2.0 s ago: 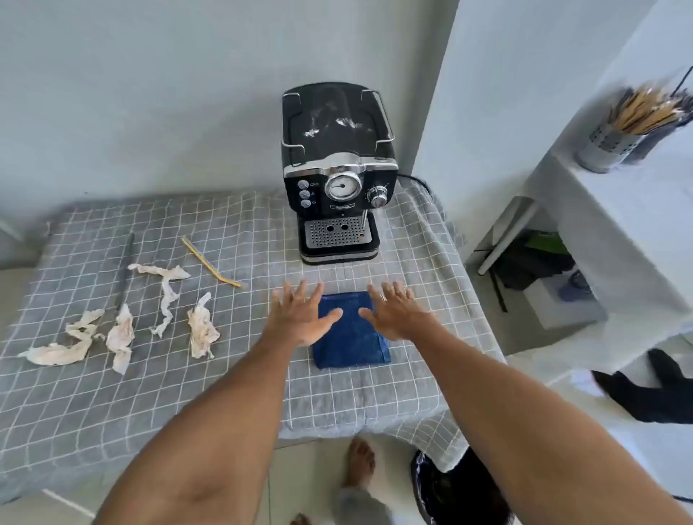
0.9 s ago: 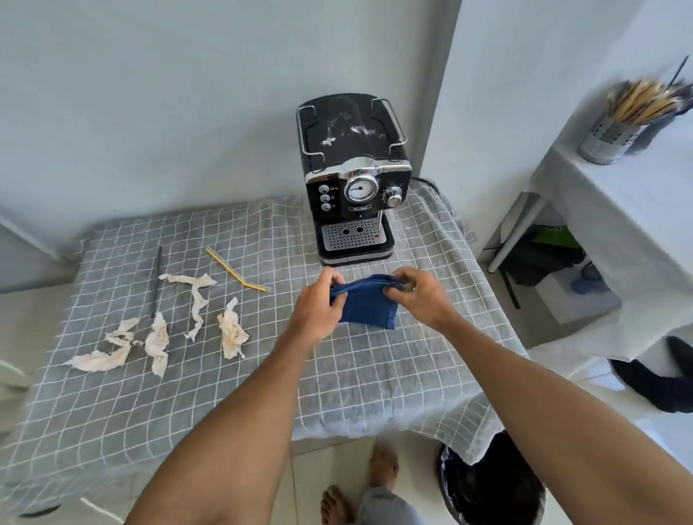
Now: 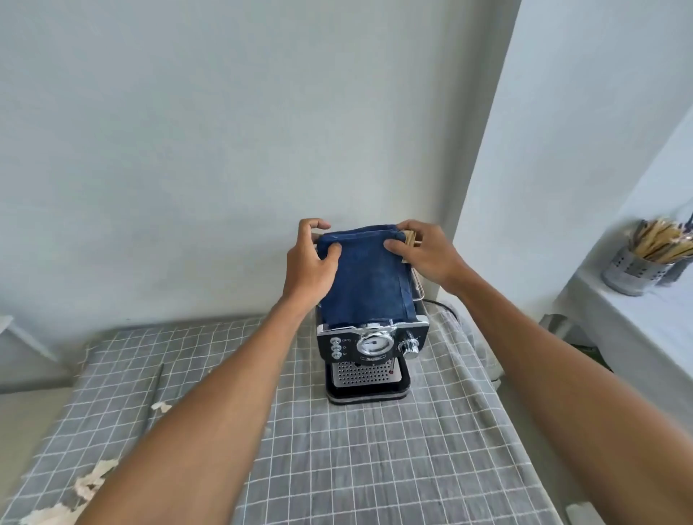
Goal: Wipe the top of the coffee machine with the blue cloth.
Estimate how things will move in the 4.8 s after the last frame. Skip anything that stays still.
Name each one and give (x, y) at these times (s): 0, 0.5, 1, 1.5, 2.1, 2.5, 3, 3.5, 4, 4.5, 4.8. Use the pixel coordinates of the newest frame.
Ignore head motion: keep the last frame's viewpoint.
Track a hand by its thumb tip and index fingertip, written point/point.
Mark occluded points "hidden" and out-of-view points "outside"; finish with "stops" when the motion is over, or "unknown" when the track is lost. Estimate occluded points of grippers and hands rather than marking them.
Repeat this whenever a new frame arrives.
blue cloth: (365, 277) (361, 274) (357, 280) (358, 281) (353, 272) (356, 265) (356, 287) (361, 286) (370, 269) (364, 285) (361, 272)
left hand: (335, 244)/(329, 229) (321, 245)/(319, 239) (317, 247)/(318, 243) (319, 246)/(317, 234) (319, 247)/(324, 237) (320, 249)/(323, 239) (320, 249)/(325, 240) (323, 249)/(327, 240) (320, 253)/(323, 246) (321, 252)/(323, 241) (319, 251)/(318, 244)
right hand: (387, 241)/(389, 237) (343, 268)/(345, 249) (345, 283)/(348, 259) (350, 281)/(351, 256) (340, 273)/(345, 251) (338, 269)/(348, 246) (345, 297)/(349, 268) (353, 290)/(356, 268) (351, 270)/(380, 252) (351, 297)/(365, 269) (346, 278)/(358, 253)

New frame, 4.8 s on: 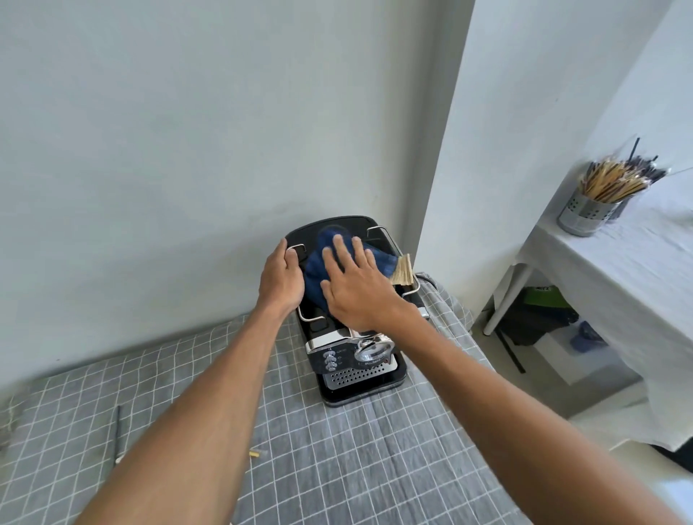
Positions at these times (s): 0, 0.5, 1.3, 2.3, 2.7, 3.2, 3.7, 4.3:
blue cloth: (345, 270) (346, 266) (347, 276) (342, 263) (342, 268) (336, 246) (355, 288) (357, 273)
right hand: (327, 277)/(334, 244) (332, 269)/(337, 237) (333, 288)/(334, 248) (333, 266)/(332, 235) (331, 277)/(330, 246) (324, 245)/(327, 219) (344, 302)/(354, 264) (345, 265)/(345, 242)

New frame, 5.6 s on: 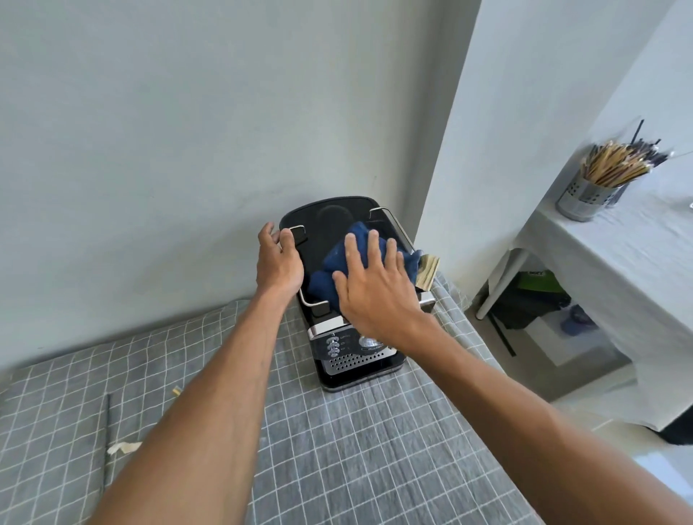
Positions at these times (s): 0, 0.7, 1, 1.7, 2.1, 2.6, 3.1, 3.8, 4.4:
blue cloth: (363, 267) (347, 245) (360, 259) (347, 246) (354, 242) (363, 255) (398, 266) (353, 243) (348, 263)
left hand: (282, 229)/(271, 222) (282, 231)/(273, 223) (282, 231)/(277, 217) (280, 233)/(290, 215) (283, 231)/(284, 213) (283, 231)/(274, 219) (284, 230)/(273, 221) (286, 241)/(284, 221) (288, 239)/(284, 218)
right hand: (339, 274)/(355, 238) (322, 247)/(322, 217) (341, 262)/(351, 227) (328, 253)/(325, 224) (335, 245)/(344, 213) (338, 245)/(371, 223) (402, 238)/(388, 216) (338, 259)/(332, 227) (336, 284)/(323, 250)

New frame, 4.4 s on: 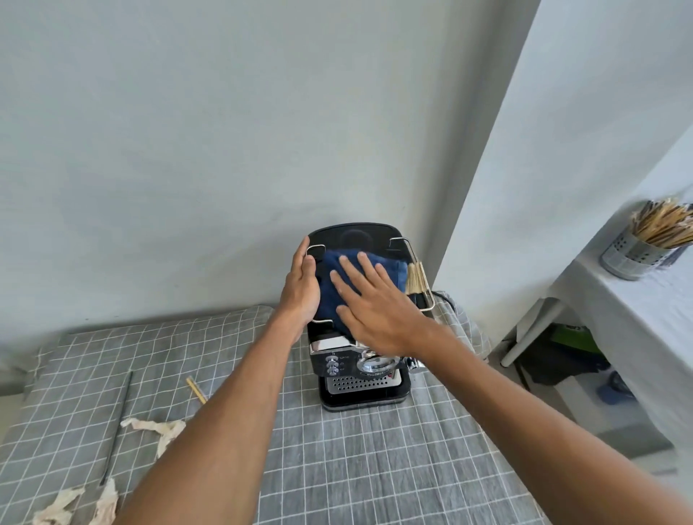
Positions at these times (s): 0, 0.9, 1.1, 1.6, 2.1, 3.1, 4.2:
blue cloth: (358, 287) (364, 295) (360, 260) (362, 294) (366, 299) (380, 458) (380, 510)
left hand: (307, 256)/(308, 237) (304, 257)/(309, 238) (304, 256)/(309, 238) (308, 255)/(315, 238) (360, 267)/(363, 248) (348, 420)/(340, 413) (312, 398)/(297, 378)
right hand: (342, 305)/(338, 271) (349, 312)/(349, 277) (342, 267)/(347, 237) (347, 293)/(345, 263) (383, 277)/(382, 266) (398, 415)/(396, 407) (429, 387)/(422, 386)

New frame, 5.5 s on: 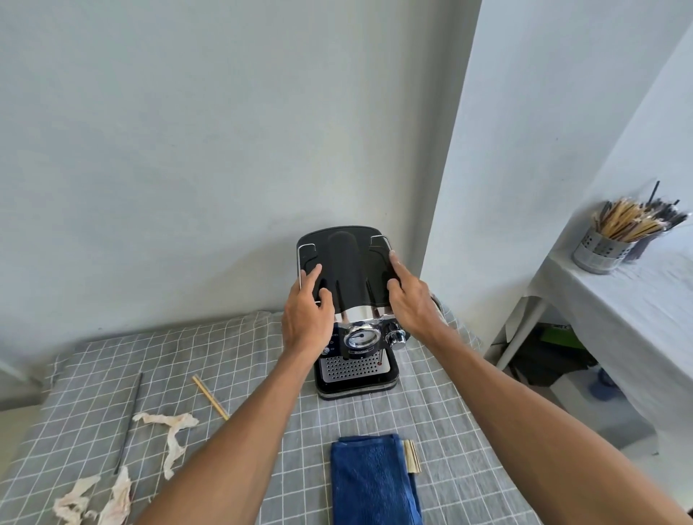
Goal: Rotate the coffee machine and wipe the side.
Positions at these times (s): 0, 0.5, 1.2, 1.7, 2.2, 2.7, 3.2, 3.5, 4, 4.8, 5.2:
black coffee machine: (352, 308) (352, 308) (325, 303) (326, 303) (326, 301) (322, 304) (322, 309) stops
left hand: (323, 287)/(318, 264) (306, 289)/(302, 268) (274, 265)/(287, 249) (343, 269)/(324, 245) (361, 298)/(336, 278) (356, 300)/(329, 286) (330, 299)/(311, 283) (318, 307)/(308, 286) (298, 306)/(301, 288) (302, 289)/(314, 272) (295, 285)/(312, 270)
right hand: (397, 279)/(392, 252) (400, 274)/(389, 254) (351, 299)/(373, 271) (392, 251)/(387, 244) (369, 256)/(364, 237) (370, 258)/(363, 240) (364, 261)/(365, 240) (366, 272)/(376, 250) (354, 279)/(374, 259) (367, 469)/(370, 431) (362, 458)/(367, 459)

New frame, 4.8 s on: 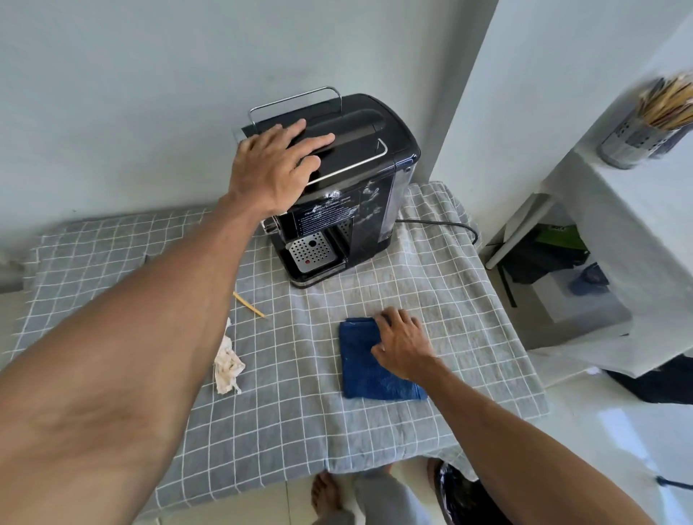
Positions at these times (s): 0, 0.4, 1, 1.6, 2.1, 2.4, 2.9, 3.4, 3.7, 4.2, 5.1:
blue cloth: (378, 359) (381, 357) (414, 176) (437, 182) (364, 188) (368, 187) (356, 203) (345, 210) (369, 206) (365, 210) (375, 226)
left hand: (315, 154)/(328, 135) (306, 149)/(325, 133) (312, 159)/(328, 133) (314, 162)/(327, 132) (311, 162)/(326, 131) (312, 162)/(326, 132) (310, 161)/(326, 131) (312, 161)/(327, 131) (311, 162)/(327, 130) (312, 161)/(327, 130) (334, 150)/(343, 126)
right hand: (375, 343)/(378, 312) (372, 334)/(376, 335) (417, 196)/(406, 189) (428, 176)/(421, 177) (335, 196)/(375, 163) (351, 210)/(376, 170) (332, 217)/(361, 182) (321, 230)/(349, 196) (350, 217)/(378, 196) (347, 222)/(374, 199) (368, 224)/(385, 218)

